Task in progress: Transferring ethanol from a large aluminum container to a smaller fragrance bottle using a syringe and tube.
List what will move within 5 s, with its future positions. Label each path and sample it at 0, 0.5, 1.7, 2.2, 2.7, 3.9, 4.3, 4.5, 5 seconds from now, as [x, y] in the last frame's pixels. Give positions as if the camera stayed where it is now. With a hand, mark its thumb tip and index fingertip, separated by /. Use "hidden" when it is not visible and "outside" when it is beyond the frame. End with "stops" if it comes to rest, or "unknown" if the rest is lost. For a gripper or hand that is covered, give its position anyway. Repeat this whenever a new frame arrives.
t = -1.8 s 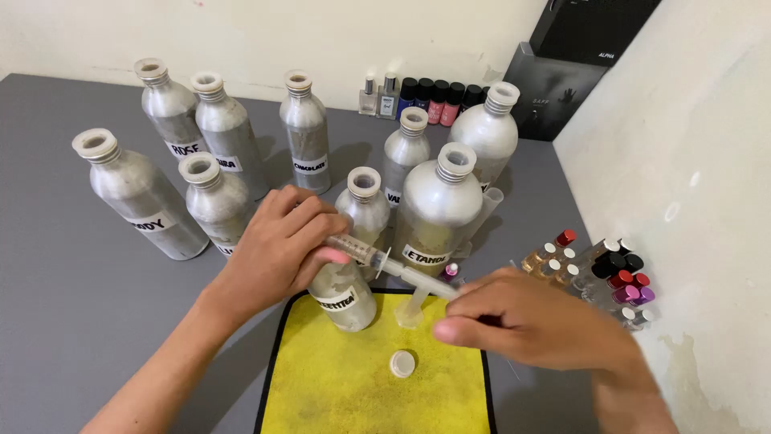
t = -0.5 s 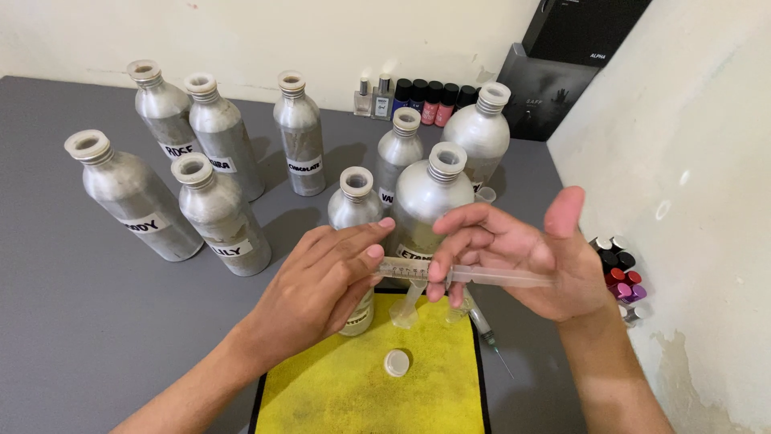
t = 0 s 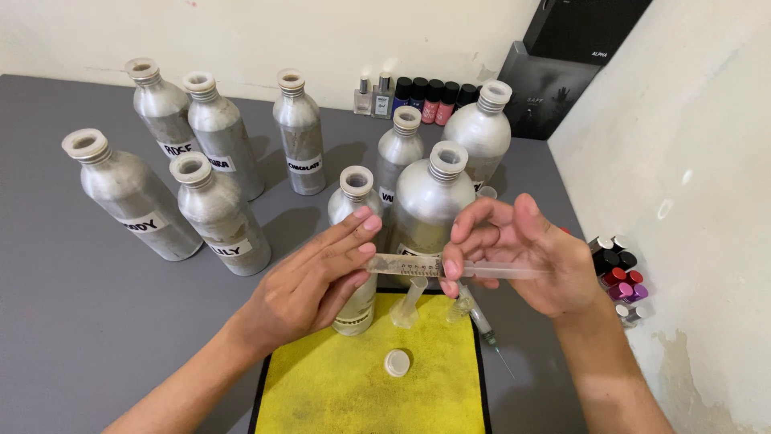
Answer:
clear syringe with flexible tube: [431, 266] [432, 268] [434, 268] [434, 268] [434, 268] [440, 229] [427, 227] [423, 224] [430, 214]
uncapped labeled aluminum bottle: [353, 299] [356, 300] [357, 301] [357, 300] [357, 300] [354, 294] [350, 294] [342, 290] [319, 277]
left hand: [368, 273]/[373, 249] [373, 274]/[380, 253] [375, 272]/[380, 254] [374, 272]/[381, 253] [374, 272]/[381, 253] [375, 277]/[378, 231] [362, 277]/[358, 238] [347, 266]/[344, 229] [324, 255]/[325, 225]
right hand: [523, 199]/[457, 243] [507, 215]/[464, 243] [485, 215]/[462, 247] [483, 215]/[463, 249] [479, 217]/[460, 249] [468, 245]/[466, 188] [451, 235]/[434, 206] [447, 234]/[434, 209] [452, 224]/[435, 206]

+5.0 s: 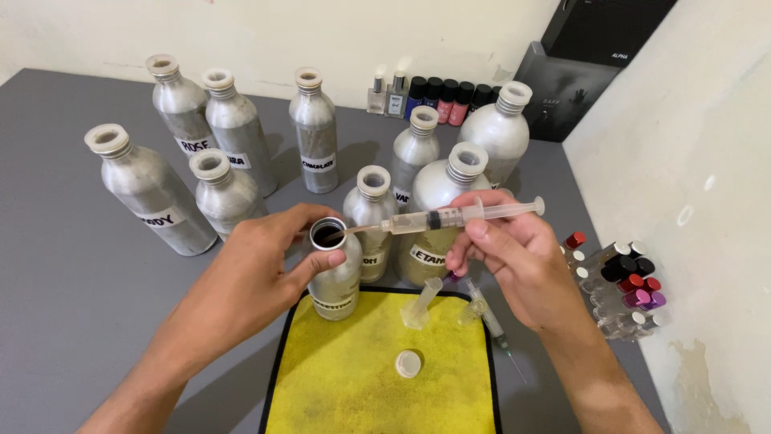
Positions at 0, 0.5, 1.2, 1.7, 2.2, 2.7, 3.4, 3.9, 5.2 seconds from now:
clear syringe with flexible tube: [448, 217] [531, 187] [595, 179] [597, 186] [605, 199] [588, 227] stops
left hand: [341, 255]/[341, 225] [385, 271]/[384, 224] [435, 308]/[430, 263] [436, 327]/[429, 309] [421, 321]/[431, 304] stops
right hand: [471, 228]/[453, 209] [563, 176]/[535, 170] [632, 157]/[604, 156] [634, 163]/[608, 145] [737, 171]/[646, 183] [654, 168]/[621, 231] [650, 168]/[618, 231] [647, 169]/[618, 230] [641, 172]/[620, 229]

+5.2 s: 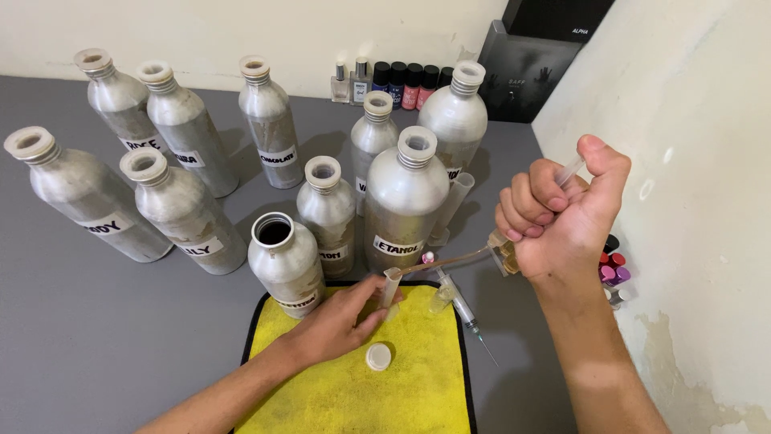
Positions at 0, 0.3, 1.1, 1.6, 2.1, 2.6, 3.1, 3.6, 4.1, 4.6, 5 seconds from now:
clear syringe with flexible tube: [534, 207] [534, 207] [535, 207] [535, 206] [536, 206] [532, 187] [590, 159] [551, 162] [502, 178] [507, 187] [504, 197]
left hand: [385, 316]/[394, 296] [387, 315]/[392, 297] [386, 316]/[394, 297] [385, 317]/[390, 298] [384, 317]/[392, 296] [385, 316]/[394, 293] [391, 321]/[386, 279] [331, 339]/[325, 305] [266, 254]/[263, 230] [267, 253]/[276, 229] [268, 252]/[276, 235]
right hand: [581, 147]/[565, 207] [580, 148]/[566, 207] [577, 151]/[566, 206] [575, 154]/[565, 206] [575, 154]/[566, 205] [544, 145]/[525, 132] [622, 117]/[594, 122] [594, 130]/[562, 134] [544, 153]/[517, 151] [541, 155]/[526, 153] [532, 168]/[532, 151]

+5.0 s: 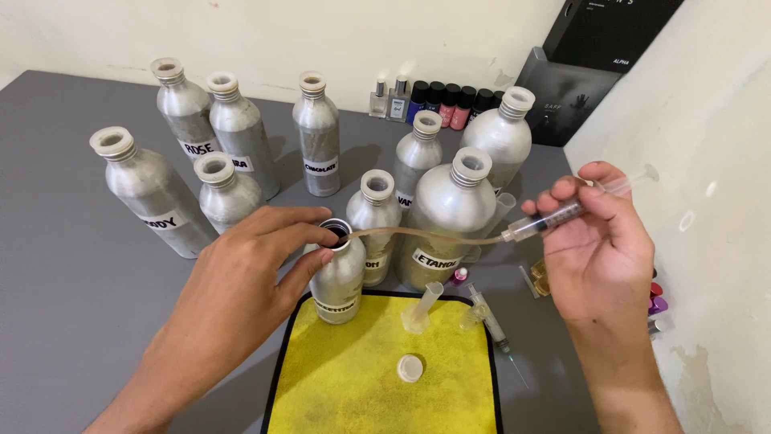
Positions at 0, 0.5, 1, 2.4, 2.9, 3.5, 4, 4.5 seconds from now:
clear syringe with flexible tube: [557, 218] [555, 223] [553, 227] [564, 246] [563, 240] [563, 249] stops
uncapped labeled aluminum bottle: [336, 275] [347, 276] [349, 277] [363, 282] stops
left hand: [329, 255]/[335, 240] [351, 255]/[353, 240] [354, 254]/[356, 240] [376, 271]/[380, 257] [370, 270]/[381, 258] [372, 273]/[385, 263] [372, 271]/[382, 258] [373, 269]/[381, 250]
right hand: [587, 191]/[589, 175] [643, 179]/[577, 231] [612, 187]/[565, 206] [637, 193]/[573, 239] [679, 195]/[579, 254] [635, 203]/[584, 261] [618, 207]/[586, 255] [612, 210]/[591, 255]

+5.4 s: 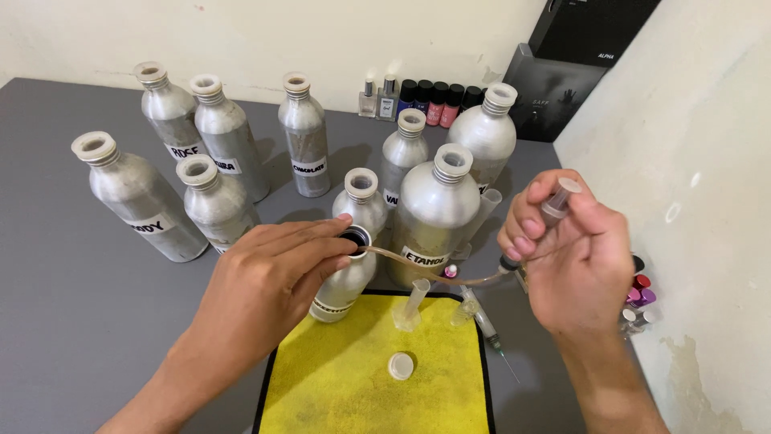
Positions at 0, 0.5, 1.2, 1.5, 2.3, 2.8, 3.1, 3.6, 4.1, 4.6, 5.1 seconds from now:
clear syringe with flexible tube: [537, 228] [544, 245] [537, 249] [540, 251] [543, 253] [536, 234] [531, 234] [531, 247] [528, 249] [524, 235] [527, 242]
right hand: [574, 199]/[539, 205] [607, 194]/[548, 232] [617, 195]/[552, 260] [598, 202]/[557, 257] [577, 215]/[557, 253] [576, 211]/[535, 213] [555, 195]/[523, 204] [578, 180]/[531, 234] [549, 206]/[536, 240] [544, 199]/[522, 213] [567, 182]/[526, 231]

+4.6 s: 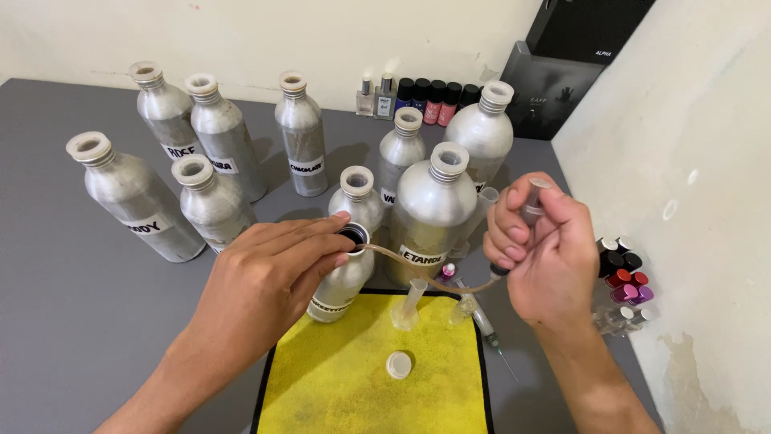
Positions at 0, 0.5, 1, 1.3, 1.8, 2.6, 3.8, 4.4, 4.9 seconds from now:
clear syringe with flexible tube: [522, 231] [524, 238] [530, 243] [527, 229] [524, 238] [521, 229] [527, 249] stops
right hand: [541, 195]/[519, 210] [564, 178]/[523, 227] [553, 198]/[539, 227] [558, 198]/[526, 203] [557, 176]/[517, 216] [550, 203]/[513, 200] [588, 187]/[543, 249] [574, 197]/[545, 254] [565, 202]/[543, 252]

